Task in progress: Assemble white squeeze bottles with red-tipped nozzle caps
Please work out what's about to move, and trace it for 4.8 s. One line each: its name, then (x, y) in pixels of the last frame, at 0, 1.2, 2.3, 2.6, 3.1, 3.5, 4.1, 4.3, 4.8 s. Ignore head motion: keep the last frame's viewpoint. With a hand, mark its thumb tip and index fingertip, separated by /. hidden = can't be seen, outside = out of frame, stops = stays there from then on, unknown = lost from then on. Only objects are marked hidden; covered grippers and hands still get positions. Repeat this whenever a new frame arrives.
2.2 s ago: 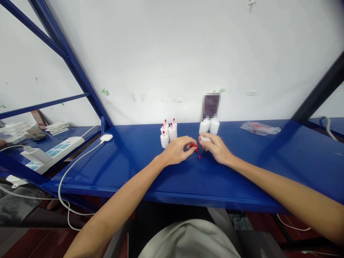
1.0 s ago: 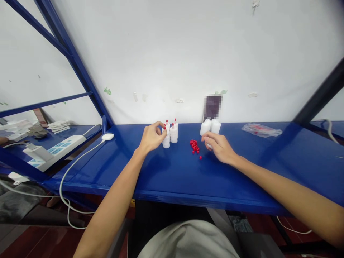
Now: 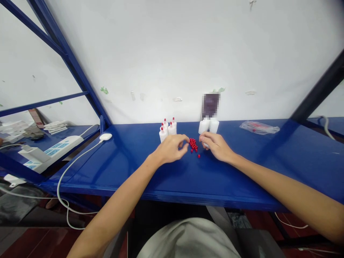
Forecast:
stack of white nozzle caps: (206, 143) (201, 146) (206, 143) (205, 150) (204, 150) (204, 150) (216, 135) (220, 133) (220, 135)
red-tipped white nozzle cap: hidden (196, 144) (175, 143) (175, 143) (175, 143) (175, 143) hidden hidden hidden
red-tipped white nozzle cap: hidden hidden hidden (198, 147) (190, 144) (185, 141) (178, 138) (175, 137) hidden
left hand: (185, 145)/(187, 143) (195, 145)/(195, 143) (200, 156)/(200, 156) (200, 148)/(201, 146) (200, 149)/(202, 148) (203, 151)/(202, 151) (176, 136)/(177, 135) (176, 139)/(176, 138) (172, 137)/(172, 136)
right hand: (201, 137)/(201, 144) (197, 140)/(198, 146) (202, 136)/(204, 147) (199, 142)/(202, 155) (197, 146)/(199, 155) (198, 148)/(200, 155) (201, 134)/(209, 137) (206, 130)/(213, 132) (216, 127)/(216, 131)

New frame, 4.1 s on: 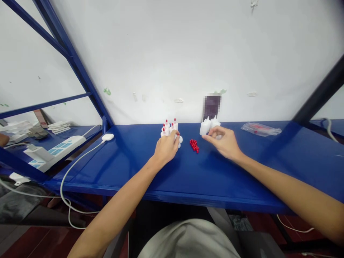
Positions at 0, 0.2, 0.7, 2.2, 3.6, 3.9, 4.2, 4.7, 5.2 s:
stack of white nozzle caps: (217, 136) (221, 135) (221, 136) (213, 150) hidden hidden hidden hidden hidden
stack of white nozzle caps: (216, 123) (216, 123) (216, 123) (216, 123) (216, 123) (216, 123) (213, 125) (211, 126) (208, 128)
red-tipped white nozzle cap: (179, 139) (176, 138) hidden (172, 143) hidden hidden hidden hidden hidden
left hand: (178, 137)/(178, 136) (177, 140)/(177, 138) (174, 137)/(173, 137) (200, 147)/(200, 145) (173, 136)/(173, 133) (173, 137)/(172, 136) (187, 146)/(188, 144) (192, 153)/(194, 151) (192, 153)/(198, 148)
right hand: (202, 135)/(210, 137) (207, 131)/(214, 133) (218, 128)/(217, 132) (204, 137)/(207, 152) (222, 128)/(226, 118) (223, 115)/(230, 109) (218, 112)/(222, 108) (214, 116)/(216, 113) (214, 119)/(215, 118)

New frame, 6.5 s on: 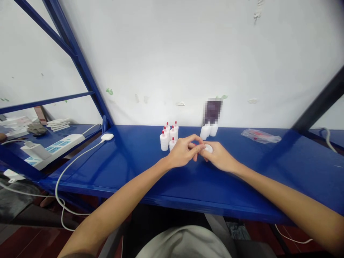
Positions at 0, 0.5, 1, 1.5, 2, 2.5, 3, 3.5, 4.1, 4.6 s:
red-tipped white nozzle cap: hidden hidden (171, 131) (171, 134) (173, 139) (173, 139) (173, 139) (173, 139) (173, 139) hidden
left hand: (206, 145)/(203, 146) (214, 156)/(210, 153) (175, 131)/(173, 129) (173, 133)/(173, 132) (192, 153)/(194, 151) (193, 157)/(192, 156) (201, 153)/(202, 149) (202, 158)/(205, 156) (173, 127)/(173, 125) (174, 132)/(174, 130)
right hand: (197, 148)/(201, 155) (202, 149)/(204, 164) (201, 143)/(203, 151) (199, 148)/(208, 151) (206, 137)/(203, 148) (206, 138)/(201, 146) (200, 150)/(206, 161) (199, 152)/(206, 163) (201, 145)/(204, 156) (201, 145)/(201, 153)

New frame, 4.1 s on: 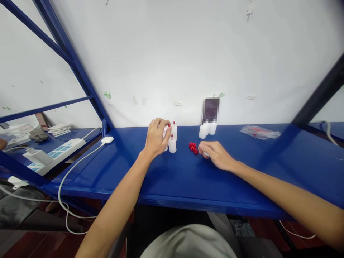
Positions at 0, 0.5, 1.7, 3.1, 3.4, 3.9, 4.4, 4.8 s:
stack of white nozzle caps: (206, 153) (205, 152) (207, 151) (206, 149) (206, 150) (213, 153) (206, 159) (202, 158)
red-tipped white nozzle cap: (167, 130) (170, 134) (172, 136) stops
left hand: (171, 128)/(171, 126) (173, 132)/(172, 131) (198, 151)/(196, 151) (166, 155)/(161, 158) (165, 149)/(163, 152) (198, 150)/(201, 144) (203, 156)/(202, 158) (198, 156)/(197, 156)
right hand: (199, 145)/(203, 155) (199, 144)/(200, 152) (201, 141)/(205, 154) (198, 153)/(199, 152) (198, 152)/(198, 153) (197, 146)/(198, 151) (198, 155)/(198, 160) (197, 152)/(196, 156)

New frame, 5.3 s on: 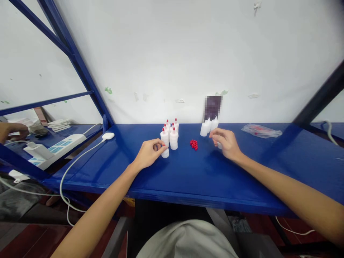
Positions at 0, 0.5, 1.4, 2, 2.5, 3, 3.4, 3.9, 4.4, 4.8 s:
stack of white nozzle caps: (218, 143) (211, 144) (210, 151) (207, 153) (211, 148) (215, 146) (212, 147) (209, 150) (206, 147) hidden
red-tipped white nozzle cap: hidden hidden hidden hidden hidden hidden hidden hidden (201, 145) (158, 141)
left hand: (169, 146)/(166, 149) (195, 154)/(199, 152) (205, 147)/(204, 146) (201, 151)/(202, 151) (166, 144)/(163, 146) (196, 151)/(199, 147) (196, 148)/(196, 147) (204, 149)/(206, 147) (201, 147)/(202, 146) (160, 139)/(158, 139)
right hand: (210, 135)/(210, 139) (206, 139)/(205, 145) (205, 138)/(205, 154) (201, 147)/(200, 152) (203, 142)/(203, 149) (209, 137)/(211, 142) (209, 140)/(206, 138) (204, 147)/(200, 148) (202, 143)/(198, 143) (221, 129)/(218, 127)

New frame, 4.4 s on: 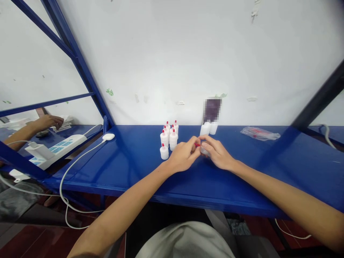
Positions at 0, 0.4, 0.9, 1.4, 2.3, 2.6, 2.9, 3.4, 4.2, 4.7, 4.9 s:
stack of white nozzle caps: (214, 128) (214, 128) (214, 128) (215, 128) (214, 143) (212, 147) (211, 147) (209, 146) (209, 154) (209, 150) (214, 145)
red-tipped white nozzle cap: (200, 146) (159, 142) (163, 143) (165, 142) stops
left hand: (200, 149)/(202, 148) (160, 140)/(158, 140) (161, 145)/(161, 145) (165, 141)/(163, 141) (170, 143)/(169, 143) (194, 149)/(195, 148) (193, 150)/(194, 149) (194, 150)/(194, 150) (207, 155)/(209, 154) (167, 131)/(165, 132) (165, 138)/(164, 138)
right hand: (201, 145)/(197, 145) (220, 131)/(217, 129) (215, 115)/(216, 112) (215, 122)/(214, 120) (210, 138)/(207, 140) (206, 144)/(202, 145) (205, 146)/(201, 147) (204, 147)/(201, 146) (202, 149)/(206, 160) (200, 143)/(204, 153) (197, 146)/(208, 151)

